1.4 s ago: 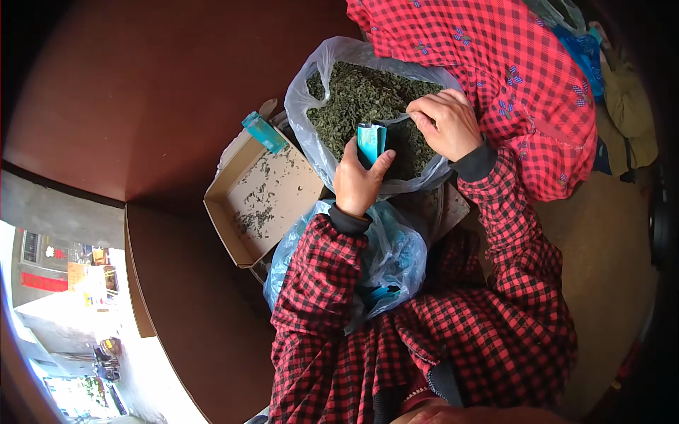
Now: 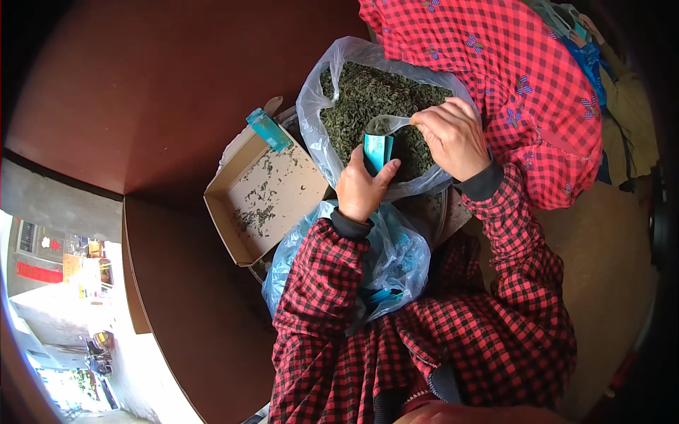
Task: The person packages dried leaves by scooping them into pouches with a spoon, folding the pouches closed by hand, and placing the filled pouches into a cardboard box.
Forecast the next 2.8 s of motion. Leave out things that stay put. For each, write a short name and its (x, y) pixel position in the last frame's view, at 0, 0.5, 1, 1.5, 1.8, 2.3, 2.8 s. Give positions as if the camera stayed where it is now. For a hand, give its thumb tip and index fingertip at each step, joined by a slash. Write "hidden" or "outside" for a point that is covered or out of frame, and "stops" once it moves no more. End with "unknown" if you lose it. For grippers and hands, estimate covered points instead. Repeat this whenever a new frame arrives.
clear plastic spoon: (395, 123) (407, 167) (401, 121) (402, 138) (401, 150) (396, 120) (400, 167)
right hand: (421, 123)/(420, 120) (422, 154)/(422, 152) (423, 127)/(422, 124) (423, 144)/(421, 139) (414, 150)/(416, 148) (420, 127)/(418, 123) (415, 156)/(415, 153)

